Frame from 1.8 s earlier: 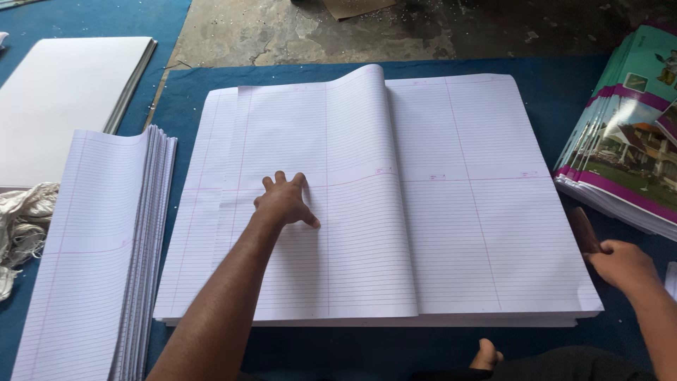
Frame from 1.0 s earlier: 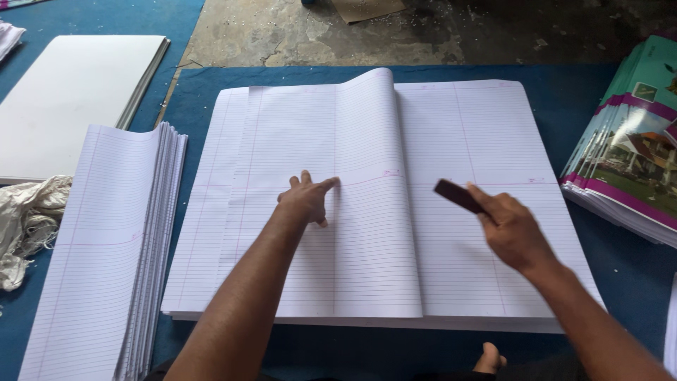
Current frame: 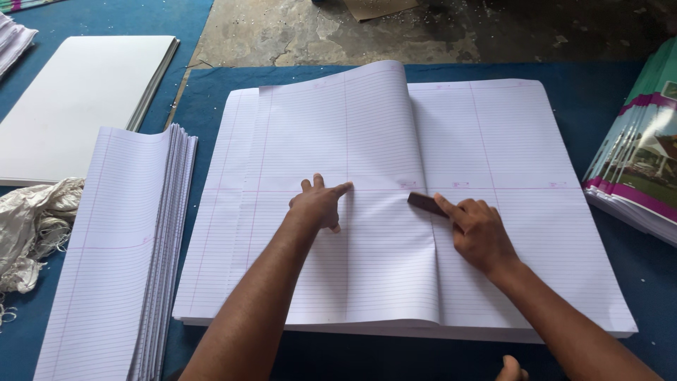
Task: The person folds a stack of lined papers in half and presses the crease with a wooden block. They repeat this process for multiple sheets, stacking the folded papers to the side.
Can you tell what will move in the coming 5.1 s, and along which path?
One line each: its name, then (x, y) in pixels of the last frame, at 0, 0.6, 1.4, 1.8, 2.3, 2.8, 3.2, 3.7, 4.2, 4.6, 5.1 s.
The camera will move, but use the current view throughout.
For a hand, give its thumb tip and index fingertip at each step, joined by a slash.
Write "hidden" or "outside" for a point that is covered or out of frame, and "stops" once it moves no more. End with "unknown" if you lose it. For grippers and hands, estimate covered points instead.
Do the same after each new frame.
dark brown wooden block: (437, 207) (427, 149) (418, 95) (414, 89) (422, 110) (426, 144) (424, 164) (423, 204) (430, 249) (440, 287) (440, 298)
left hand: (336, 232)/(351, 184) (336, 230)/(351, 183) (334, 227)/(350, 180) (332, 227)/(348, 179) (332, 226)/(350, 179) (331, 225)/(346, 182) (324, 212)/(347, 191) (357, 258)/(346, 194) stops
right hand: (455, 219)/(435, 196) (440, 157)/(426, 137) (426, 108)/(423, 84) (422, 101)/(419, 75) (429, 120)/(422, 97) (436, 155)/(424, 131) (434, 175)/(420, 153) (439, 213)/(417, 192) (445, 258)/(421, 240) (459, 291)/(428, 277) (461, 298)/(429, 288)

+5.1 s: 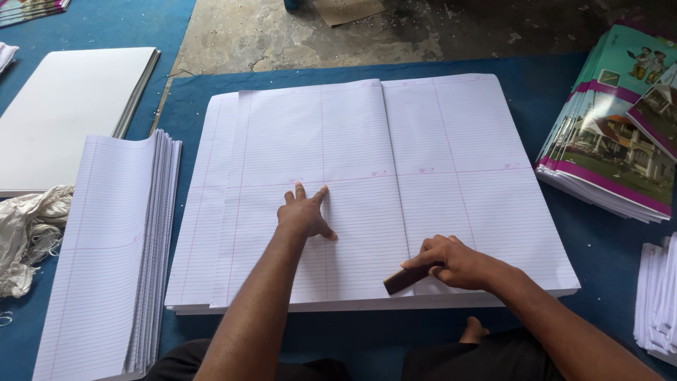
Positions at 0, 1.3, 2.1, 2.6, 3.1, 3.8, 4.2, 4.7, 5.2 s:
dark brown wooden block: (413, 274) (474, 194) (481, 200) stops
folded bunch of lined sheets: (324, 183) (321, 184) (326, 183) (365, 184) (360, 186) (345, 187) (337, 186) stops
left hand: (337, 244)/(324, 187) (318, 227)/(311, 203) (231, 220)/(223, 210) (288, 215)/(281, 207) (296, 217)/(288, 206) stops
right hand: (432, 274)/(403, 267) (447, 205)/(458, 183) (394, 208)/(397, 205) (423, 194)/(428, 190) (377, 214)/(382, 207) (359, 217)/(377, 179) (344, 219)/(361, 180) (337, 222)/(354, 183) (335, 224)/(351, 186)

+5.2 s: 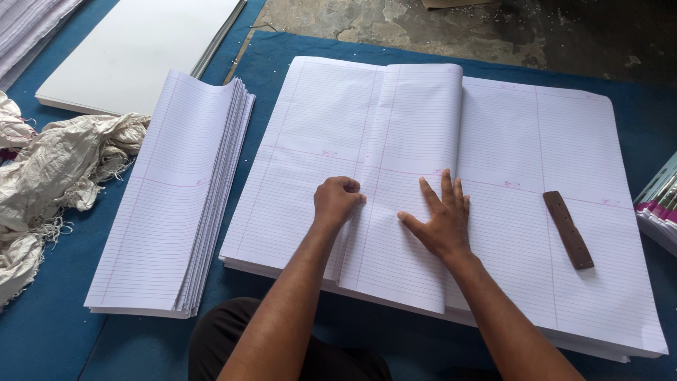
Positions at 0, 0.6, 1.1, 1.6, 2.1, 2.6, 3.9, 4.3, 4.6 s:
dark brown wooden block: (568, 230) (568, 230) (568, 230) (568, 230) (568, 230) (568, 230) (566, 226) (487, 194) (450, 206)
left hand: (364, 198)/(358, 191) (365, 196)/(357, 189) (363, 192)/(357, 192) (363, 194)/(357, 192) (363, 194)/(358, 190) (364, 192)/(359, 191) (379, 193)/(379, 163) (381, 194)/(383, 163) (389, 218)/(388, 157)
right hand: (399, 217)/(422, 182) (400, 215)/(428, 181) (393, 223)/(424, 185) (393, 224)/(424, 185) (394, 223)/(425, 185) (394, 224)/(421, 186) (552, 230)/(566, 225) (482, 198)/(474, 186) (449, 217)/(435, 195)

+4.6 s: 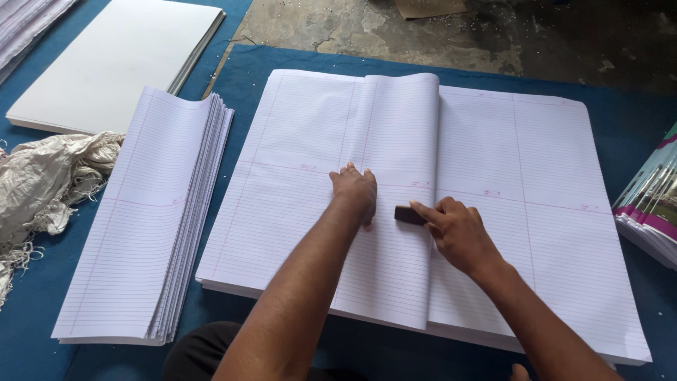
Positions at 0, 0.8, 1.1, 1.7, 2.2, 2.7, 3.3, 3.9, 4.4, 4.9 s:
dark brown wooden block: (425, 217) (430, 174) (432, 147) (437, 105) (441, 86) (438, 103) (438, 137) (430, 181) (430, 203) (425, 237)
left hand: (368, 229)/(366, 167) (370, 209)/(370, 163) (369, 209)/(370, 163) (367, 205)/(370, 160) (364, 222)/(373, 163) (363, 226)/(373, 161) (365, 225)/(379, 172) (360, 251)/(377, 183) (361, 246)/(363, 184) (359, 245)/(353, 188)
right hand: (427, 226)/(412, 204) (436, 184)/(423, 162) (435, 158)/(425, 138) (436, 116)/(435, 96) (441, 96)/(448, 77) (439, 112)/(442, 93) (436, 146)/(436, 126) (429, 188)/(424, 167) (428, 209)/(420, 188) (425, 242)/(413, 220)

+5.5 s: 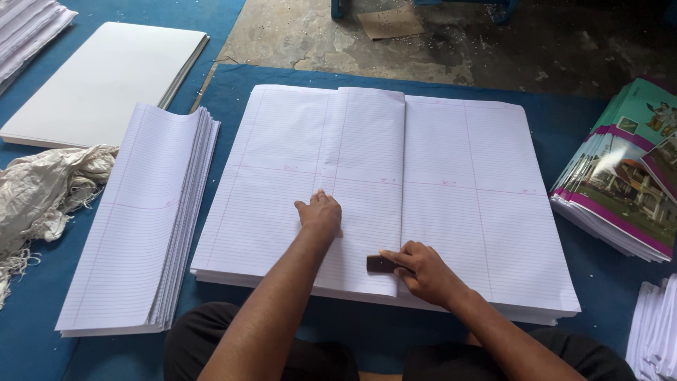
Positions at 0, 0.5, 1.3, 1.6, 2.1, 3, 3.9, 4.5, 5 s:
dark brown wooden block: (395, 265) (397, 287) (533, 226) (573, 240) (583, 266) stops
folded bunch of lined sheets: (362, 184) (361, 183) (365, 184) (364, 183) (366, 183) (362, 181) (386, 173) (359, 182) (235, 166)
left hand: (339, 236)/(328, 196) (338, 234)/(326, 198) (339, 234)/(329, 199) (337, 232)/(328, 198) (349, 230)/(353, 212) (393, 209)/(388, 197) (361, 178)/(358, 166) (330, 208)/(317, 186) (200, 191)/(186, 166)
right hand: (397, 272)/(380, 254) (399, 293)/(382, 277) (526, 225)/(523, 205) (576, 241)/(576, 223) (591, 255)/(598, 245) (445, 220)/(445, 209) (421, 215)/(429, 212) (375, 227)/(383, 215) (246, 216)/(257, 206)

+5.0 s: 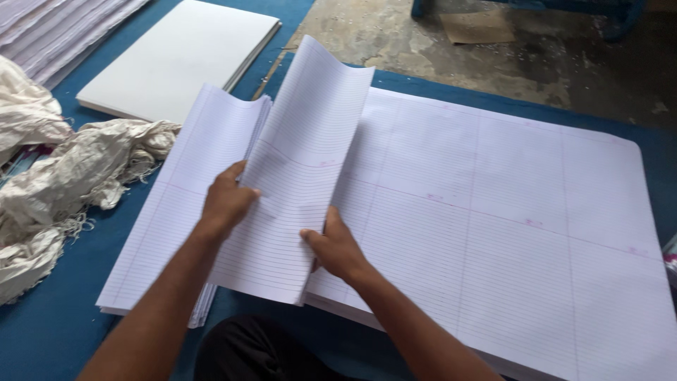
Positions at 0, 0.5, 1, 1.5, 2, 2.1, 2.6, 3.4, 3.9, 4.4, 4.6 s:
folded bunch of lined sheets: (295, 169) (208, 186) (198, 203) (199, 196) stops
left hand: (257, 192)/(246, 163) (162, 215)/(156, 187) (157, 228)/(150, 202) (159, 229)/(144, 195) (293, 220)/(303, 200) (322, 230)/(331, 216) (415, 257)/(424, 251) (532, 303)/(541, 294) (576, 327)/(583, 315) (642, 319)/(619, 299) (641, 299)/(610, 284)
right hand: (303, 228)/(313, 217) (201, 251)/(223, 228) (189, 269)/(211, 248) (192, 257)/(217, 243) (342, 234)/(343, 225) (380, 241)/(380, 230) (546, 279)/(550, 264) (663, 361)/(671, 368) outside outside outside

